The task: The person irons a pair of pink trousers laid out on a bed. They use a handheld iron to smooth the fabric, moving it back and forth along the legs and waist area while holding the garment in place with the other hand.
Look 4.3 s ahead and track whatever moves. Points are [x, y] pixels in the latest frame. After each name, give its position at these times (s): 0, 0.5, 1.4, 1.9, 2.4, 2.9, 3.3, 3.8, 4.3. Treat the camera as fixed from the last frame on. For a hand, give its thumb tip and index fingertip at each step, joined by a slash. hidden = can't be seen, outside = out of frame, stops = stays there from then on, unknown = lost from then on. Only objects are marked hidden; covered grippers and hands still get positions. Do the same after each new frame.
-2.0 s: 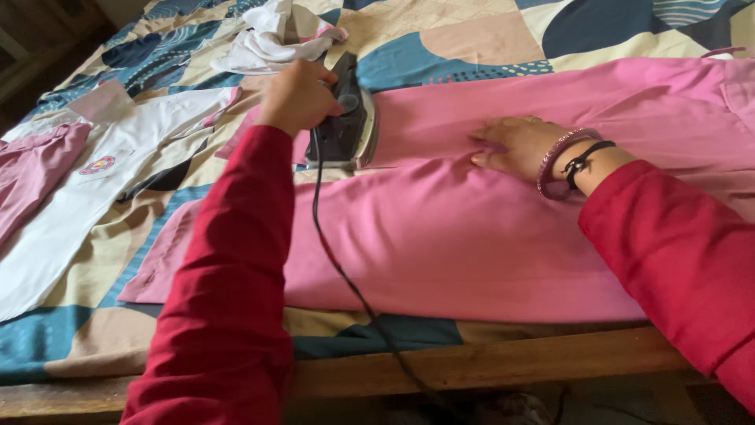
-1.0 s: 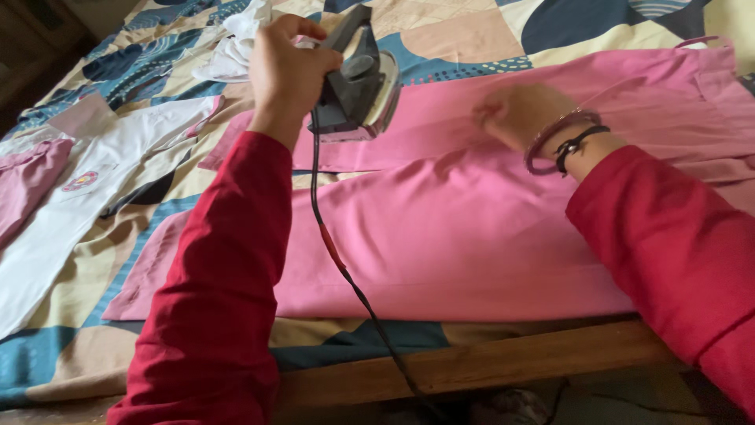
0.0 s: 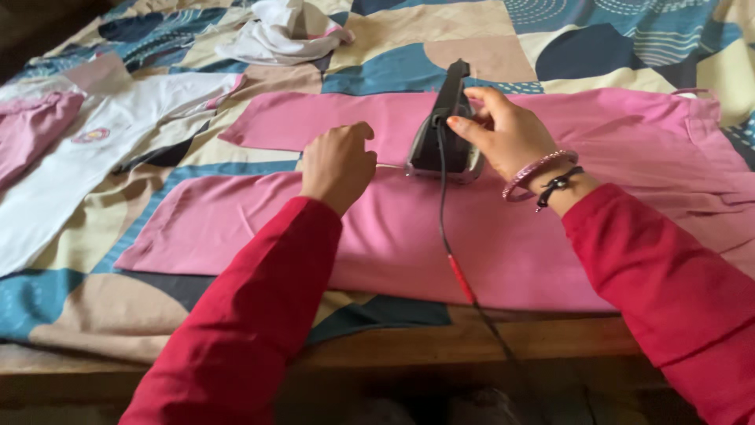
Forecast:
black corded clothes iron: [448, 130] [462, 125] [689, 164] [663, 157] [622, 162] [625, 164] [672, 168] [668, 158] [666, 153]
left hand: [366, 155]/[368, 138] [355, 148]/[360, 151] [378, 152]/[385, 143] [512, 223]/[508, 202] [490, 176]/[486, 168] outside [686, 137]/[673, 107] [683, 134]/[710, 95] [682, 125]/[711, 93]
right hand: [454, 125]/[472, 95] [442, 99]/[484, 89] [746, 145]/[718, 115] [721, 129]/[687, 103] [669, 136]/[639, 109] [670, 139]/[634, 111] [697, 144]/[710, 128] [732, 243]/[738, 236] outside

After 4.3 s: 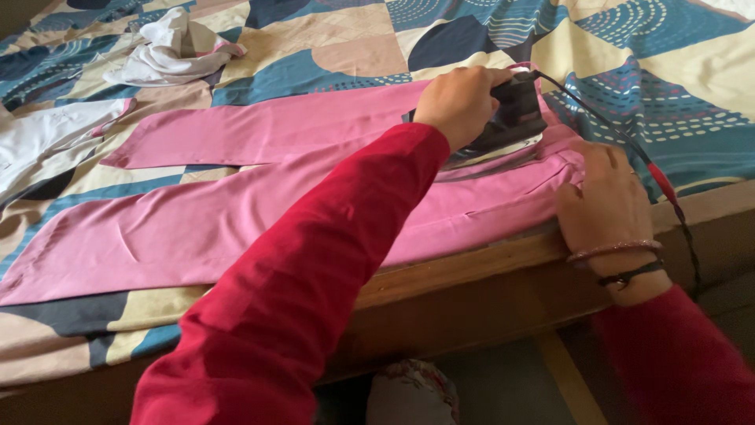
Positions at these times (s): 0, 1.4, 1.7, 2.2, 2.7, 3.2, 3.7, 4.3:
black corded clothes iron: [490, 128] [499, 168] [504, 175] [474, 160] [446, 153] [436, 150] [423, 145] [395, 144]
left hand: [494, 103]/[511, 73] [516, 133]/[536, 97] [509, 146]/[529, 117] [490, 129]/[505, 98] [457, 128]/[473, 93] [447, 127]/[462, 91] [434, 122]/[447, 88] [404, 118]/[414, 87]
right hand: [571, 181]/[575, 144] [614, 195]/[589, 211] [619, 205]/[598, 220] [551, 215]/[543, 212] [529, 234]/[514, 229] [532, 231]/[514, 227] stops

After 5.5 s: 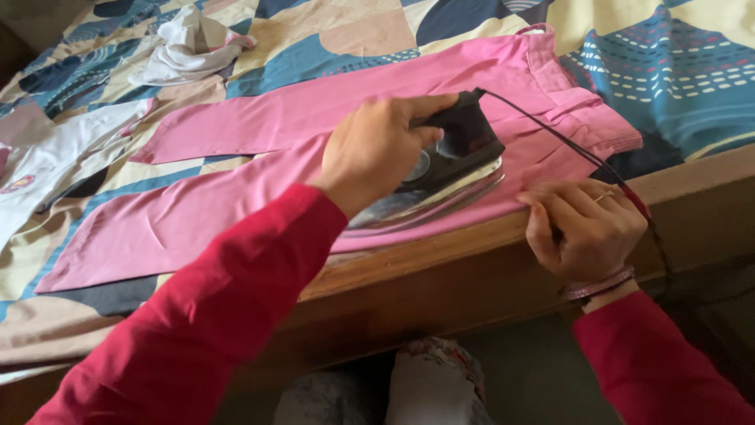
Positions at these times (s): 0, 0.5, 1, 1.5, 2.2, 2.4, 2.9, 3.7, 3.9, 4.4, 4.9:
black corded clothes iron: [431, 163] [422, 162] [405, 171] [393, 165] [384, 152] [385, 156] [378, 156] [363, 151] [355, 159] [347, 151] [330, 167]
left hand: [441, 135]/[451, 96] [431, 135]/[441, 97] [414, 143]/[423, 105] [404, 139]/[412, 101] [398, 125]/[405, 86] [393, 130]/[402, 93] [389, 130]/[385, 105] [369, 124]/[370, 98] [357, 135]/[360, 116] [348, 126]/[347, 111] [340, 142]/[337, 117]
right hand: [538, 199]/[528, 194] [540, 197]/[535, 199] [543, 197]/[534, 199] [547, 197]/[537, 199] [543, 201]/[539, 201] [535, 194]/[541, 205] [470, 179]/[475, 165] [450, 210]/[442, 194] [453, 214]/[451, 202] [454, 220]/[446, 207] [454, 211]/[461, 203]

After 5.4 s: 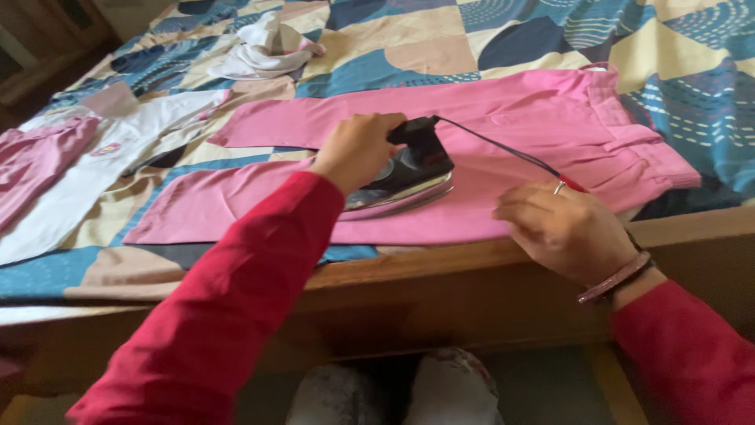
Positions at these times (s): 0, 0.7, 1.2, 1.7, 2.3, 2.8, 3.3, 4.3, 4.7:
black corded clothes iron: [389, 170] [390, 186] [384, 192] [393, 174] [375, 163] [372, 161] [375, 158] [367, 160] [365, 175]
left hand: [397, 148]/[404, 128] [400, 170]/[407, 143] [385, 176]/[401, 142] [404, 152]/[416, 120] [383, 144]/[393, 117] [377, 145]/[388, 113] [379, 141]/[392, 110] [373, 141]/[387, 111] [373, 158]/[385, 125]
right hand: [512, 225]/[501, 213] [526, 156]/[516, 135] [515, 155]/[510, 131] [507, 165]/[493, 148] stops

